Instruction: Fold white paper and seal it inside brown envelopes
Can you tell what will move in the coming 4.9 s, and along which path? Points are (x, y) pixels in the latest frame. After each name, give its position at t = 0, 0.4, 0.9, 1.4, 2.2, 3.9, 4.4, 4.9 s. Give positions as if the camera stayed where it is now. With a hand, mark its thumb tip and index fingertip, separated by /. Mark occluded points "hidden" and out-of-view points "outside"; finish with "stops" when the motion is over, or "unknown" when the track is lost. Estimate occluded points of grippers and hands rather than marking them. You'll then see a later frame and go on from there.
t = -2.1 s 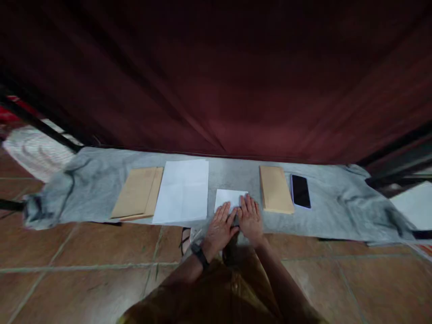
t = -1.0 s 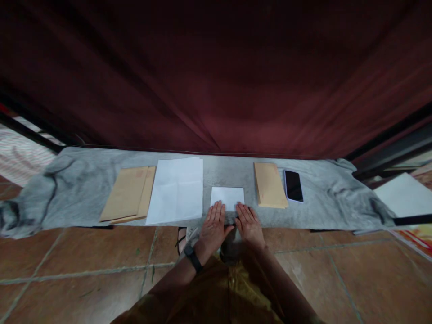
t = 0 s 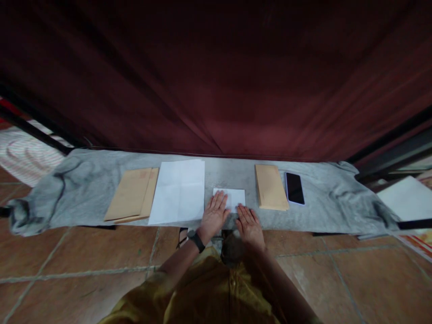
brown envelope with red stamp mark: (130, 193) (130, 193) (130, 193) (130, 193) (130, 193) (116, 185) hidden hidden
left hand: (228, 211)/(227, 197) (232, 229)/(234, 212) (227, 230)/(226, 211) (228, 230)/(225, 211) (232, 233)/(230, 216) (106, 192)/(99, 193) unknown
right hand: (238, 221)/(236, 209) (238, 220)/(236, 208) (239, 223)/(238, 209) (235, 196)/(232, 188) (226, 207)/(223, 199) stops

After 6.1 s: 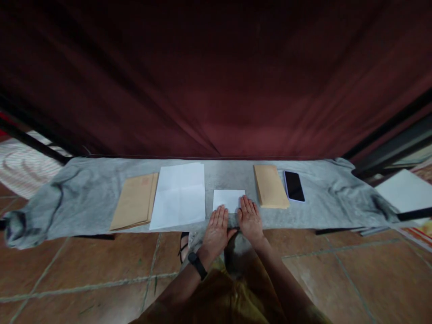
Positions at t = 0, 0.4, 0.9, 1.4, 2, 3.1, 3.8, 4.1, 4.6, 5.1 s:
left hand: (234, 229)/(229, 211) (235, 230)/(232, 213) (230, 228)/(223, 213) (235, 206)/(231, 195) (234, 225)/(231, 210) (230, 228)/(228, 211) (227, 219)/(234, 203) (223, 208)/(228, 201) (221, 206)/(221, 204) (206, 212)/(207, 200)
right hand: (240, 211)/(241, 199) (235, 214)/(234, 202) (238, 225)/(237, 210) (239, 224)/(237, 209) (239, 222)/(237, 208) (237, 194)/(234, 192) unknown

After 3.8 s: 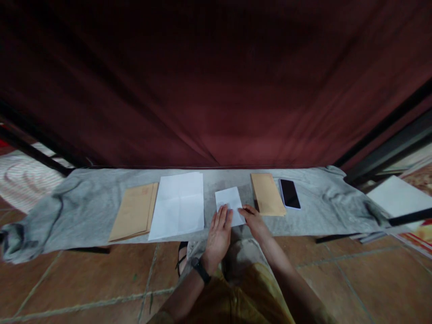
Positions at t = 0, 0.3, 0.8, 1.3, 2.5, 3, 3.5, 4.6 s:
brown envelope with red stamp mark: (133, 212) (133, 212) (133, 212) (133, 212) hidden (174, 201) (173, 208) (174, 208)
left hand: (226, 228)/(232, 211) (222, 216)/(226, 209) (220, 214)/(220, 212) (205, 220)/(206, 209) unknown

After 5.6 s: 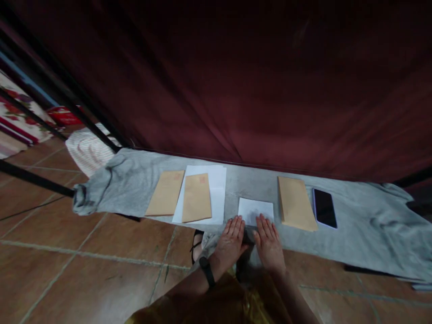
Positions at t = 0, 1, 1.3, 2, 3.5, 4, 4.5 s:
left hand: (248, 245)/(245, 223) (255, 223)/(257, 209) (255, 224)/(257, 208) (252, 232)/(245, 211) (250, 217)/(251, 204) (207, 200)/(200, 190) (198, 202)/(192, 198)
right hand: (255, 235)/(256, 219) (258, 221)/(259, 208) (259, 219)/(259, 208) (256, 217)/(259, 204) (260, 224)/(270, 211) (252, 228)/(253, 214) (251, 228)/(253, 214)

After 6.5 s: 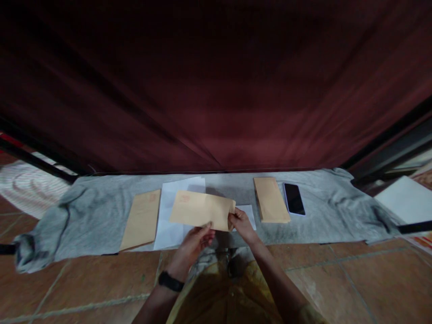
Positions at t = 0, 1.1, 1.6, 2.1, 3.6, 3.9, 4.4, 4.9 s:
brown envelope with red stamp mark: (203, 211) (195, 226) (182, 220) (180, 221) (183, 221) stops
left hand: (213, 229)/(212, 234) (202, 239)/(210, 211) (182, 231)/(200, 209) (212, 240)/(217, 216) (225, 254)/(231, 231) (227, 255)/(229, 232) (224, 248)/(232, 233) (223, 248)/(232, 232)
right hand: (227, 217)/(224, 215) (219, 224)/(216, 222) (236, 222)/(232, 213) (236, 225)/(233, 214) (247, 245)/(244, 228) (239, 235)/(236, 223) (225, 221)/(222, 212) (231, 221)/(229, 211)

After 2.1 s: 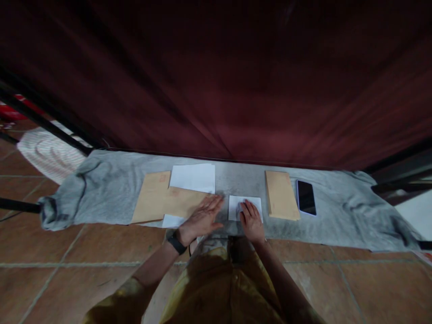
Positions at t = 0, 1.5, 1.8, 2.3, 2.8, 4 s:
left hand: (219, 226)/(225, 204) (229, 241)/(238, 220) (231, 242)/(236, 221) (228, 235)/(237, 222) (228, 235)/(237, 221) (243, 216)/(241, 201)
right hand: (243, 215)/(241, 204) (252, 235)/(251, 220) (246, 225)/(243, 213) (233, 210)/(229, 201) (239, 211)/(237, 200) (250, 221)/(255, 208)

